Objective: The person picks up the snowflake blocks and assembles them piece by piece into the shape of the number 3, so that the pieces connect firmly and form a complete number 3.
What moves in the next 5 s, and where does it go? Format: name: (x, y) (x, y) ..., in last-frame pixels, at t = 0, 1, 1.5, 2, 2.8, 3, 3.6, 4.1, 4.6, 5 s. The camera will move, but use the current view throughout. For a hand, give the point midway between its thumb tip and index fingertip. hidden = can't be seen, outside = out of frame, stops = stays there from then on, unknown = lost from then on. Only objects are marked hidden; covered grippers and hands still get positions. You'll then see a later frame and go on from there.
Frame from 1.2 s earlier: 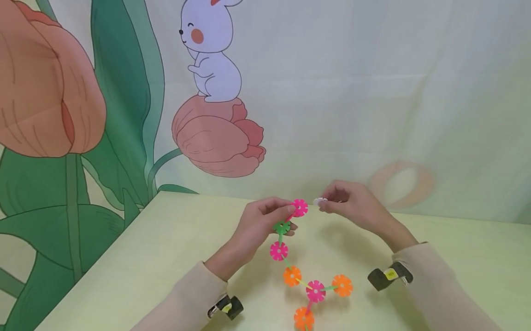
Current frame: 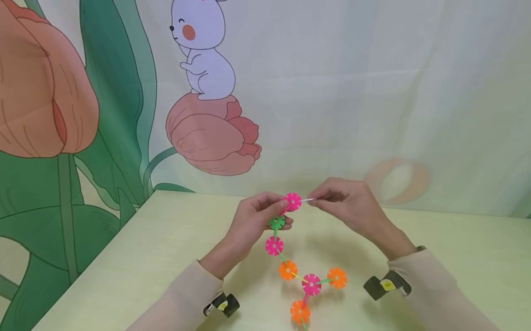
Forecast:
multicolored snowflake block chain: (311, 284) (330, 285) (329, 282) (327, 282) (331, 282) (330, 282) stops
pink snowflake block: hidden hidden (362, 210) (365, 209) (342, 200) (328, 192) (315, 196) (312, 195) stops
right hand: (307, 201) (302, 202) (328, 195) (361, 209) (338, 197) (327, 189) (317, 195) (317, 194) (310, 196) (309, 195)

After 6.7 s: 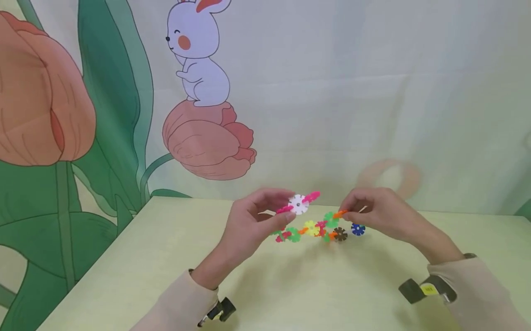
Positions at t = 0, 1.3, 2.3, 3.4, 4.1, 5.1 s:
multicolored snowflake block chain: (320, 229) (331, 247) (329, 249) (334, 263) (335, 258) (330, 259)
white snowflake block: (298, 204) (313, 281) (288, 289) (279, 251) (279, 234) (287, 232)
pink snowflake block: (311, 198) (328, 286) (297, 299) (276, 261) (272, 240) (281, 239)
left hand: (290, 202) (308, 274) (282, 252) (282, 237) (283, 221) (290, 220)
right hand: (337, 214) (344, 211) (330, 228) (348, 258) (348, 266) (336, 259)

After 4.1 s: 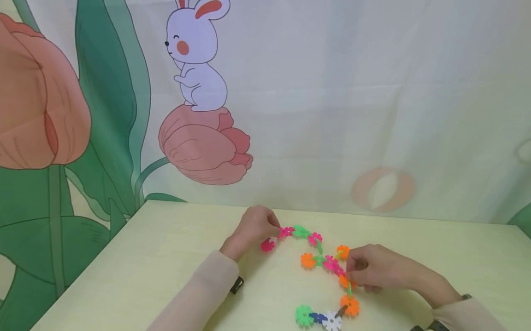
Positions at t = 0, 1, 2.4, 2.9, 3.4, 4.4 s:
white snowflake block: (275, 239) (282, 237) (288, 242) stops
pink snowflake block: (267, 246) (277, 245) (284, 250) stops
left hand: (279, 226) (286, 225) (302, 224) stops
right hand: (344, 271) (331, 264) (339, 243) stops

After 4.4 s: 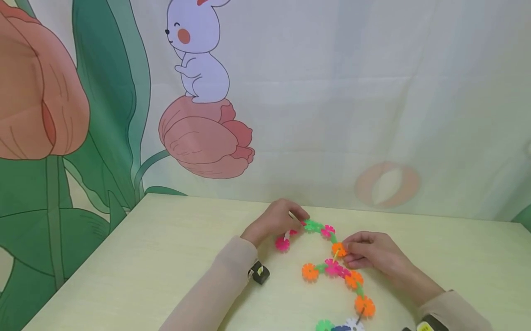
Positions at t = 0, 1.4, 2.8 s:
multicolored snowflake block chain: (333, 267) (330, 263) (338, 250)
white snowflake block: (287, 236) (290, 236) (307, 217)
pink snowflake block: (282, 245) (286, 247) (301, 223)
right hand: (337, 240) (338, 239) (348, 233)

